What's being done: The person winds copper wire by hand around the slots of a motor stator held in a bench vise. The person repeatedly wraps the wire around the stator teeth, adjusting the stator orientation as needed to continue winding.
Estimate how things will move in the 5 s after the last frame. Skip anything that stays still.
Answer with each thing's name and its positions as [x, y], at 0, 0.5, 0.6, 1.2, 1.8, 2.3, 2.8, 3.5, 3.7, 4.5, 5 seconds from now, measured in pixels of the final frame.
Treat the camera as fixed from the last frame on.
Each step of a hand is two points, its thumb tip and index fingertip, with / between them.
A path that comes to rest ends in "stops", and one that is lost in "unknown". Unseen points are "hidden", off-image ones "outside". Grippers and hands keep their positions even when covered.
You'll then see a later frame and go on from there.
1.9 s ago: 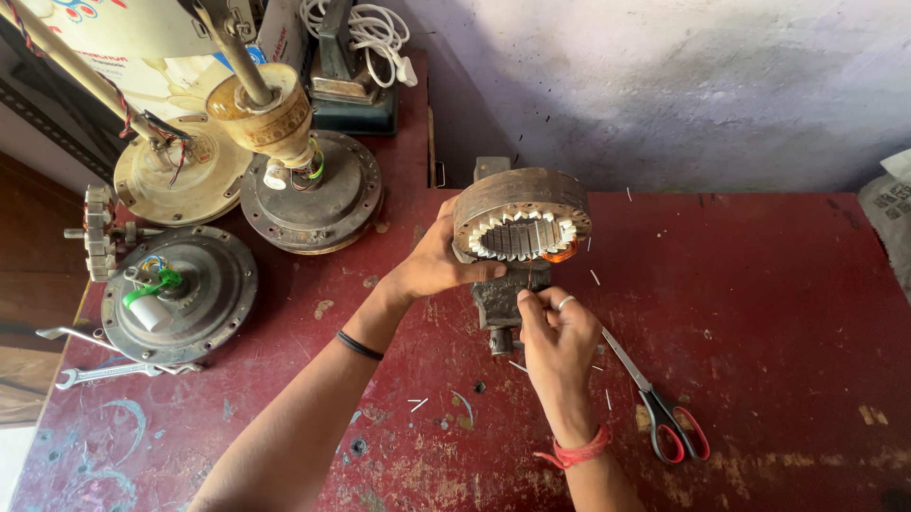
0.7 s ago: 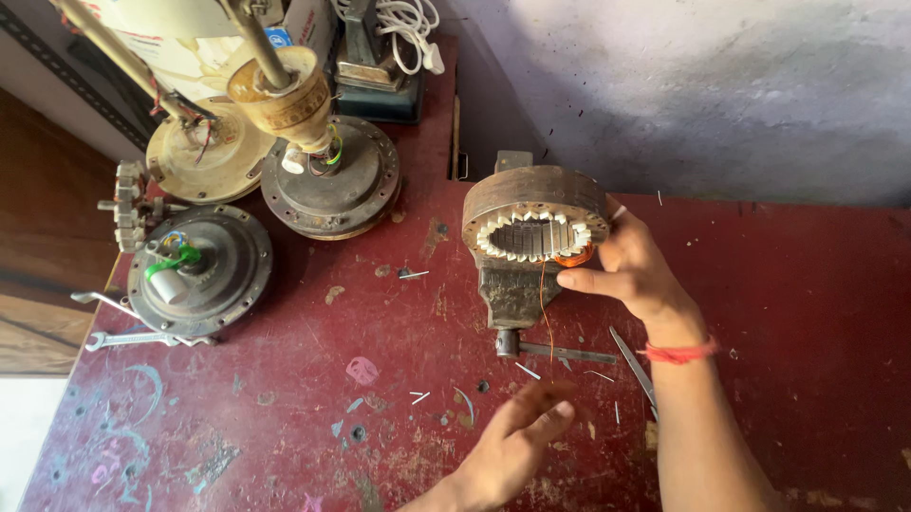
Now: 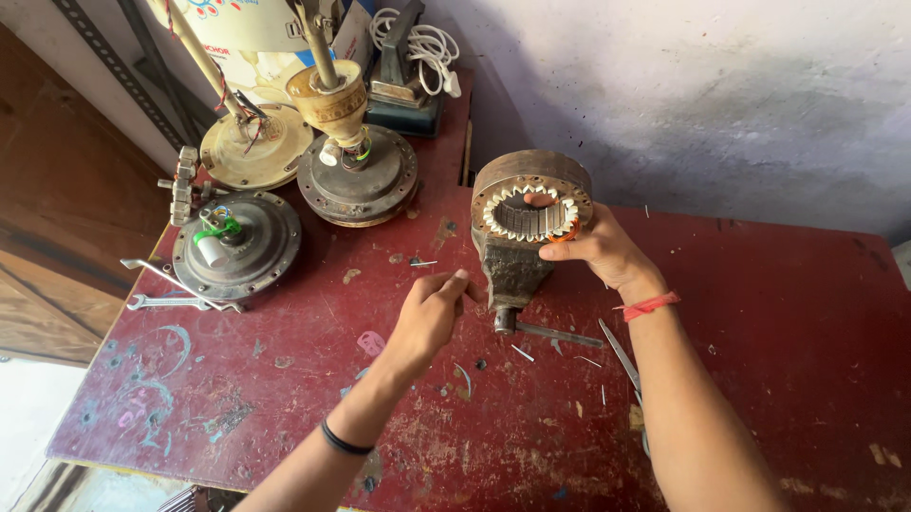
thin copper wire: [477, 289] [509, 262] [505, 250] [511, 246] [503, 302] [486, 299] [436, 325] [513, 298] [439, 335] [439, 342] [428, 352]
left hand: [462, 273]/[480, 303] [510, 262]/[504, 277] [506, 249]/[492, 268] [511, 251]/[494, 267] [497, 308]/[501, 312] [487, 308]/[477, 302] [521, 250]/[504, 184] [510, 255]/[513, 190] [508, 259]/[511, 192] [506, 247]/[508, 194] [501, 241]/[502, 197]
right hand: [548, 256]/[531, 204] [561, 263]/[536, 219] [560, 263]/[537, 219] [533, 250]/[529, 215] [524, 247]/[528, 213] [521, 246]/[527, 213] [531, 246]/[532, 208] [541, 255]/[541, 219] [540, 253]/[540, 216] [534, 247]/[538, 209] [533, 246]/[536, 215]

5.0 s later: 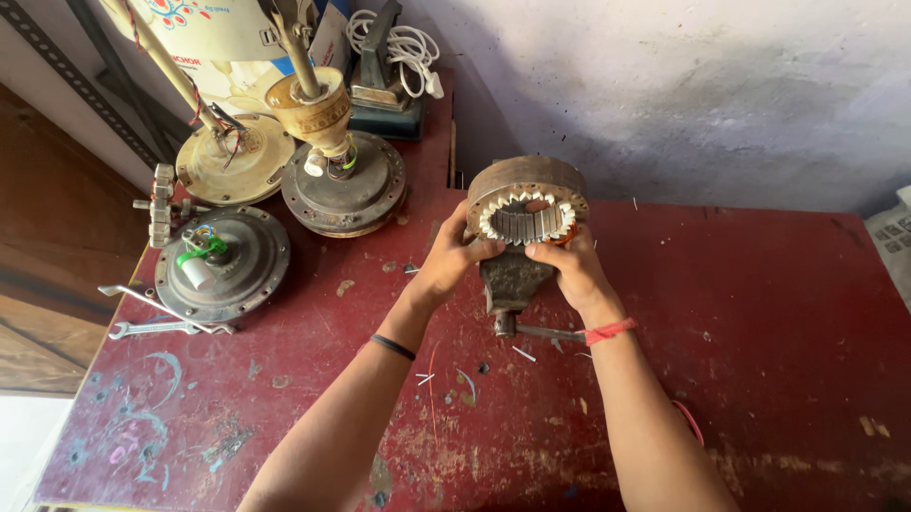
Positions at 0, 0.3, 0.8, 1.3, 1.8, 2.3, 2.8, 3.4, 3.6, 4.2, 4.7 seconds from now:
thin copper wire: [433, 363] [439, 351] [437, 356] [436, 354] [436, 351] [437, 354] [439, 333] [507, 313] [507, 318] [528, 359] [536, 247]
left hand: [500, 246]/[499, 202] [497, 244]/[498, 204] [505, 249]/[502, 202] [478, 244]/[499, 202] [485, 245]/[498, 202] [515, 251]/[512, 200] [519, 251]/[514, 199] [517, 259]/[518, 214] [516, 256]/[517, 213] [515, 252]/[517, 211] [514, 246]/[514, 209]
right hand: [532, 250]/[533, 218] [532, 247]/[534, 213] [535, 263]/[566, 233] [502, 287]/[513, 270] [617, 350]/[642, 335] [534, 279]/[539, 285] [531, 261]/[529, 271] [542, 261]/[538, 265] [542, 273]/[539, 276] [504, 453]/[500, 458] [533, 249]/[541, 243]

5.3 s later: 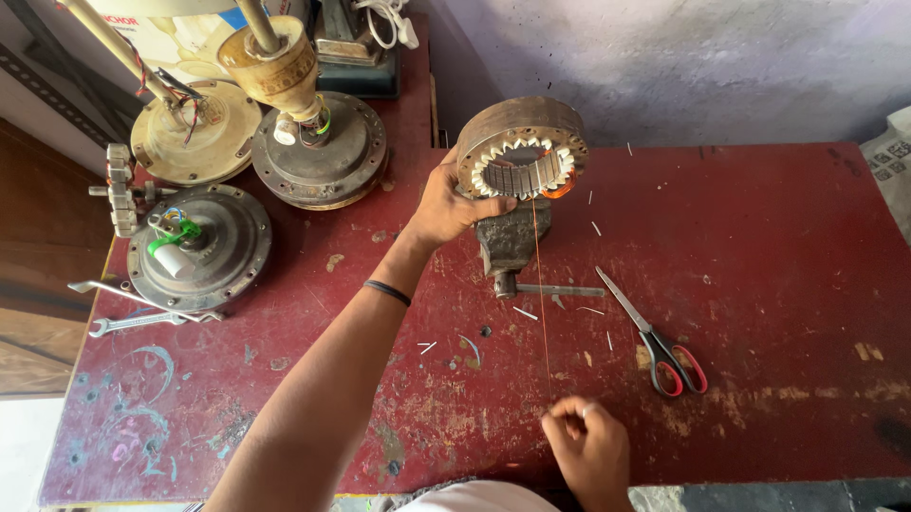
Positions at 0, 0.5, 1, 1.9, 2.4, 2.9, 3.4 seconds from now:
thin copper wire: [544, 313] [522, 301] [515, 291] [541, 274] [532, 310] [514, 309] [512, 298]
left hand: [514, 210]/[511, 169] [511, 203]/[508, 162] [511, 206]/[510, 171] [513, 211]/[511, 173] [509, 210]/[502, 152] [491, 255]/[512, 229] [511, 255]/[529, 238]
right hand: [549, 417]/[553, 419] [527, 220]/[548, 206] [527, 243]/[541, 243] [549, 296]/[547, 298] [560, 457]/[574, 446] [507, 306]/[533, 281] [504, 348]/[500, 346]

